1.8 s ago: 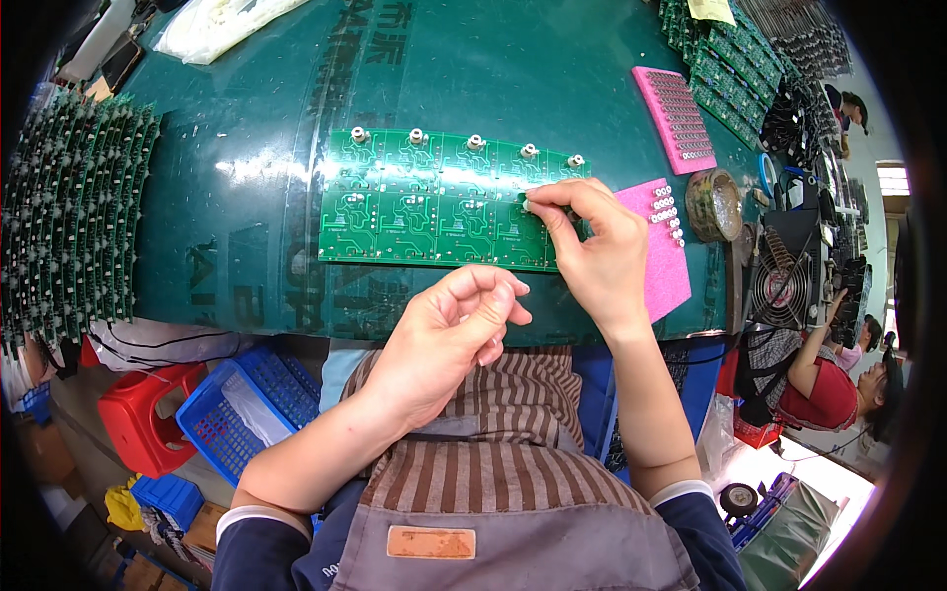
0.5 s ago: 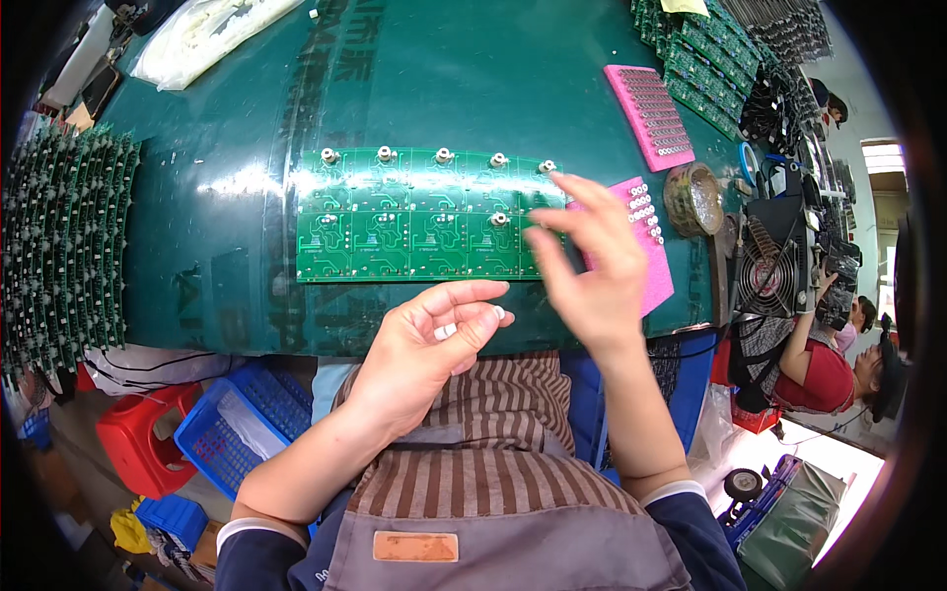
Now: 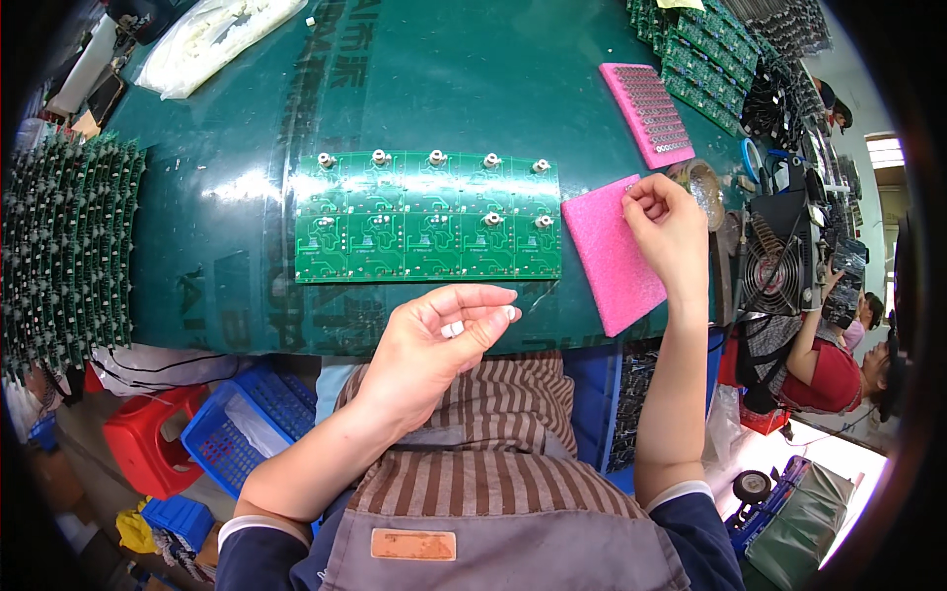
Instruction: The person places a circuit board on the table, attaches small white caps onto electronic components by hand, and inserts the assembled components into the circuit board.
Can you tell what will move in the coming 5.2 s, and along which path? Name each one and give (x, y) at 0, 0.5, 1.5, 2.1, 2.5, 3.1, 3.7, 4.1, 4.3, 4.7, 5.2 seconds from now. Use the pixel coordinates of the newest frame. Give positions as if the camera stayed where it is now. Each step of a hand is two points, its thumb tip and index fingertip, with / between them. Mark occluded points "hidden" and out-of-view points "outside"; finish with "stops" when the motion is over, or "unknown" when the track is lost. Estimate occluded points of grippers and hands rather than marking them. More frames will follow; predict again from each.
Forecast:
pink foam pad with a few components: (617, 254) (604, 245) (611, 246) (611, 246) (611, 246) (611, 246) (625, 247) (604, 251) (600, 244) stops
small metal component: hidden (609, 205) (472, 273) (438, 210) stops
small metal component: hidden hidden hidden hidden hidden hidden hidden (623, 200) (558, 254) (465, 297) (368, 219)
handful of small white caps: (453, 328) (454, 318) hidden (420, 344) hidden hidden (414, 328) (423, 325) (423, 323) (407, 329) hidden
left hand: (502, 313)/(509, 297) (498, 300)/(507, 283) (461, 292)/(460, 267) (419, 286)/(445, 281) (408, 281)/(452, 291) (429, 291)/(446, 278) (463, 300)/(472, 282) (472, 297)/(479, 279) (474, 298)/(479, 279) (458, 306)/(465, 283) (396, 307)/(409, 282)
right hand: (631, 203)/(639, 200) (614, 217)/(616, 205) (487, 275)/(486, 258) (455, 205)/(455, 198) (454, 210)/(455, 202) (478, 221)/(472, 209) (640, 209)/(643, 202) (633, 216)/(632, 207) (572, 262)/(574, 249) (490, 304)/(491, 291) (401, 210)/(399, 201)

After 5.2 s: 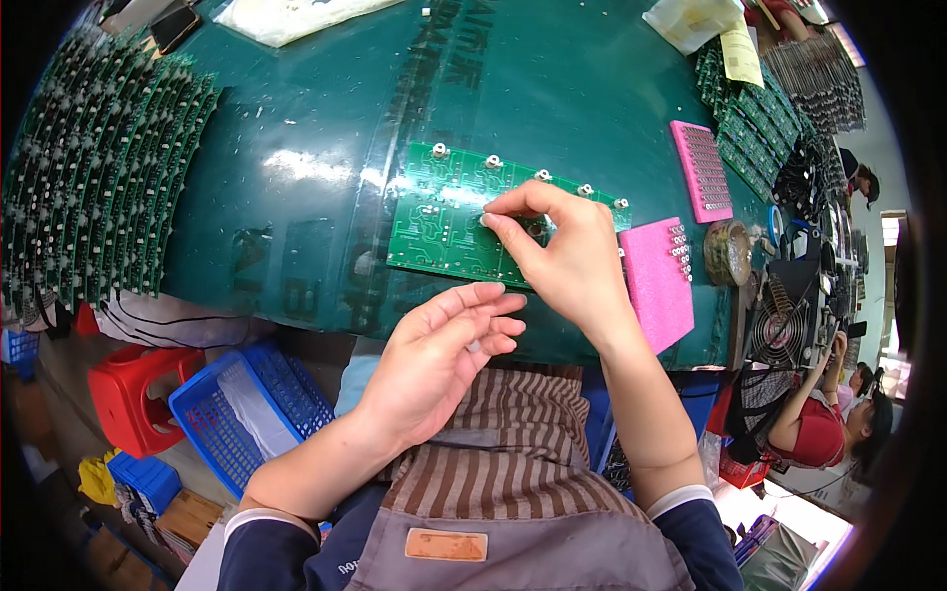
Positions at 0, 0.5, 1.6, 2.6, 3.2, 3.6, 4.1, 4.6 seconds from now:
pink foam pad with a few components: (657, 284) (657, 284) (659, 287) (667, 267) stops
small metal component: hidden hidden (680, 245) (551, 310) (520, 293) (434, 202) stops
left hand: (487, 306)/(497, 285) (457, 278)/(487, 286) (506, 298)/(524, 295) (518, 304)/(532, 295) (502, 296)/(510, 286) (469, 286)/(493, 323) (485, 299)/(493, 319) (491, 318)/(496, 292)
right hand: (504, 217)/(503, 208) (500, 214)/(502, 210) (684, 257)/(688, 250) (557, 317)/(560, 299) (531, 302)/(530, 284) (448, 199)/(445, 188) stops

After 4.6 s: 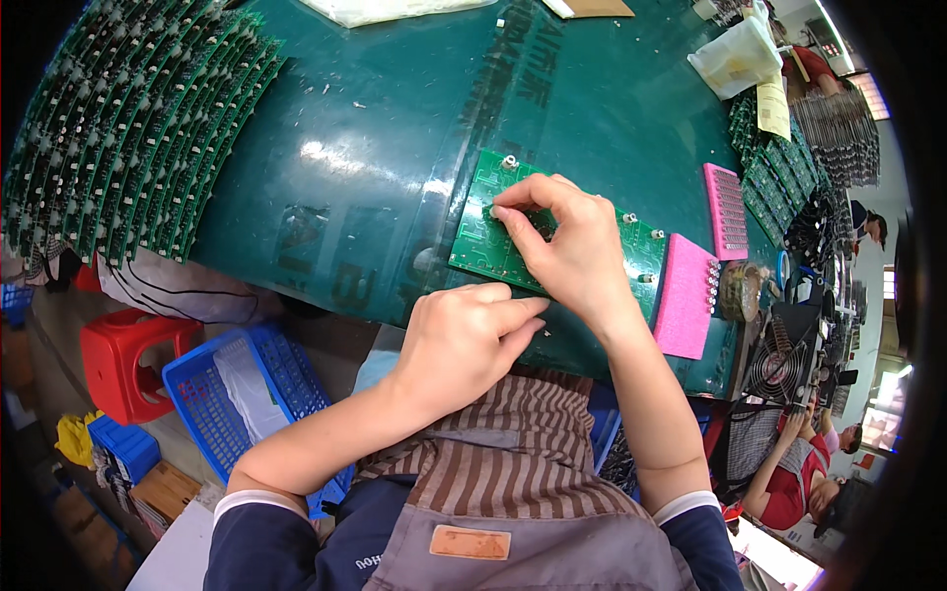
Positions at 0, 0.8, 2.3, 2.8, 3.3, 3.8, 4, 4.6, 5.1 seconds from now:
green circuit board panel: (550, 233) (547, 251) (593, 46) (602, 49) stops
green circuit board panel: hidden hidden (760, 190) (563, 270) (555, 259) stops
small metal component: hidden (609, 267) (630, 59) (645, 62) stops
small metal component: hidden (568, 252) (605, 43) (621, 45) stops
small metal component: hidden (521, 237) (570, 29) (591, 28) stops
small metal component: (494, 211) (467, 220) (537, 14) (563, 13) stops
small metal component: hidden hidden hidden hidden hidden (717, 260) (719, 258) (665, 283) (654, 279)
left hand: (535, 326)/(544, 303) (521, 304)/(537, 275) (584, 64)/(584, 51) (565, 51)/(570, 66) (571, 256)/(574, 261) (599, 258)/(598, 256) (623, 272)/(626, 271) (641, 288)/(638, 278) (627, 288)/(624, 281)
right hand: (511, 213)/(510, 205) (618, 186)/(624, 167) (748, 231)/(803, 159) (519, 291)/(529, 249) (710, 268)/(717, 265) (709, 264)/(712, 265) (707, 269)/(713, 265) (649, 299)/(659, 287) (646, 286)/(653, 278)

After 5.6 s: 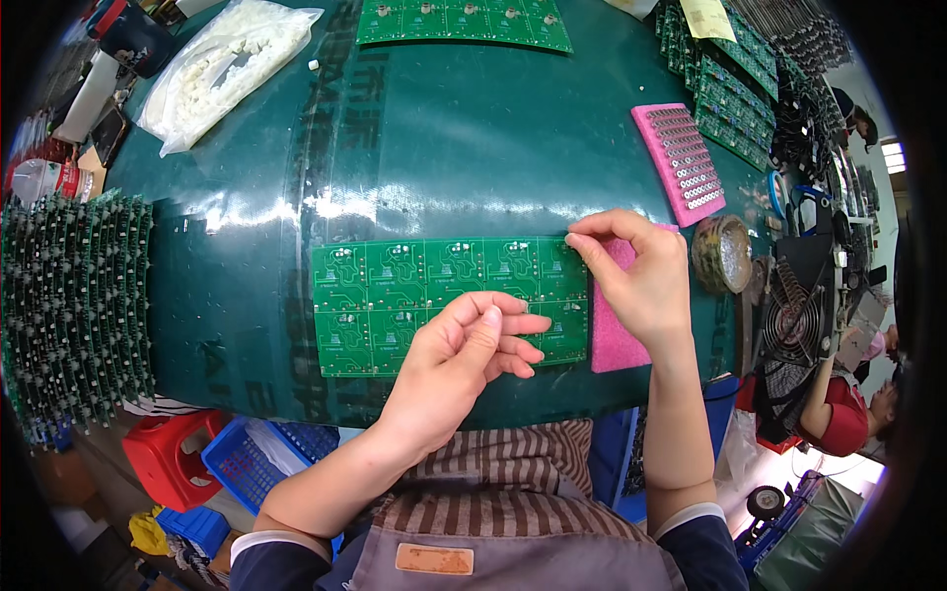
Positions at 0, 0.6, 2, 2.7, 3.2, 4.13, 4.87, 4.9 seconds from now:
small metal component: hidden hidden hidden hidden hidden (550, 341) (515, 235) (513, 235)
left hand: (493, 304)/(524, 308) (493, 302)/(530, 304) (504, 305)/(520, 318) (507, 305)/(520, 316) (526, 334)/(537, 321) (536, 351)/(536, 329) (489, 331)/(513, 311) (487, 331)/(512, 311)
right hand: (584, 239)/(584, 230) (579, 242)/(583, 234) (580, 240)/(588, 238) (578, 243)/(588, 244) (649, 249)/(661, 237) (552, 350)/(566, 344) (531, 234)/(532, 224) (531, 233)/(533, 223)

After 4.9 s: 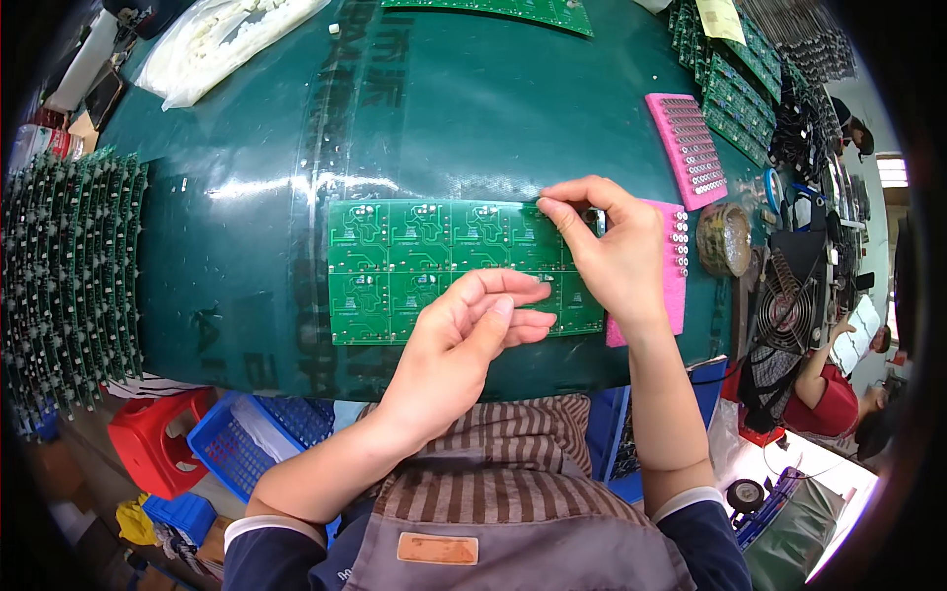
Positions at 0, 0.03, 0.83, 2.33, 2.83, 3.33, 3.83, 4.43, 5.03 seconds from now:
small metal component: hidden hidden hidden hidden (686, 210) (637, 230) (531, 302) (494, 210) (481, 207)
handful of small white caps: hidden hidden hidden (243, 31) (411, 248) (454, 299) (455, 324) (451, 334) (446, 343)
left hand: (513, 298)/(533, 280) (511, 297)/(533, 280) (277, 2)/(255, 5) outside (434, 186)/(458, 173) (490, 268)/(515, 269) (511, 307)/(525, 282) (486, 318)/(513, 303) (475, 305)/(505, 314)

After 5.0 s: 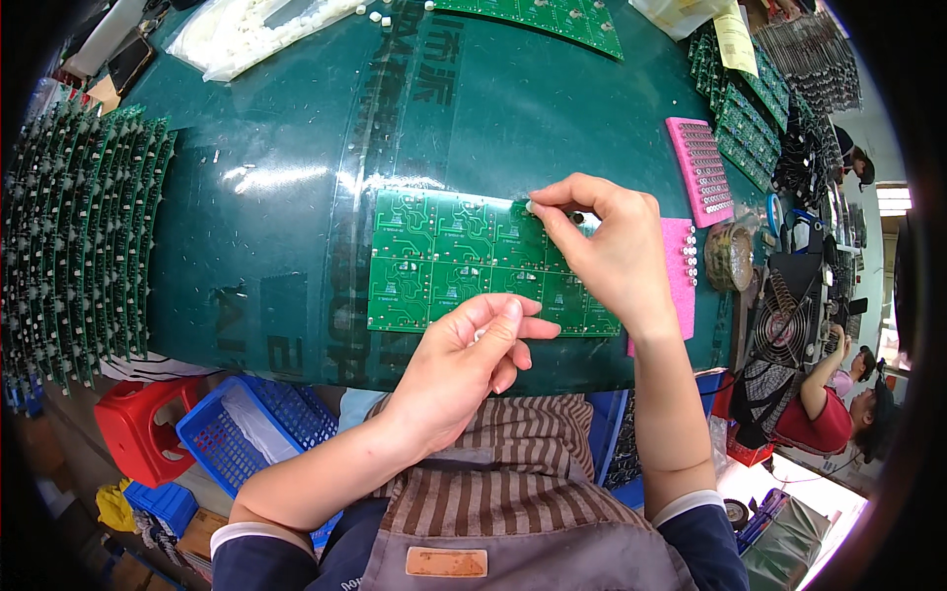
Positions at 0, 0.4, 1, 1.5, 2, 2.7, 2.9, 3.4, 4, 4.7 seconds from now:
pink foam pad with a few components: (669, 281) (669, 281) (661, 286) (682, 294) (672, 291) (672, 290) (672, 290) (672, 290) (672, 290) (660, 291)
small metal component: hidden hidden (691, 231) (696, 233) (660, 255) (563, 307) (531, 320) (480, 196) (476, 199) (475, 203)
handful of small white caps: (481, 335) (481, 336) (485, 340) (483, 337) (527, 329) (495, 325) (474, 331) (449, 351) (444, 360) hidden
left hand: (513, 299)/(537, 310) (515, 301)/(539, 314) (532, 322)/(543, 306) (532, 324)/(539, 311) (575, 321)/(577, 312) (552, 318)/(556, 298) (528, 328)/(535, 296) (445, 308)/(480, 292) (452, 307)/(479, 294) (439, 311)/(458, 299)
right hand: (552, 209)/(546, 198) (549, 209)/(545, 201) (683, 233)/(691, 232) (697, 235)/(697, 235) (702, 253)/(709, 244) (583, 300)/(590, 296) (544, 326)/(549, 317) (501, 194)/(504, 187) (497, 199)/(505, 196) (681, 252)/(690, 243)

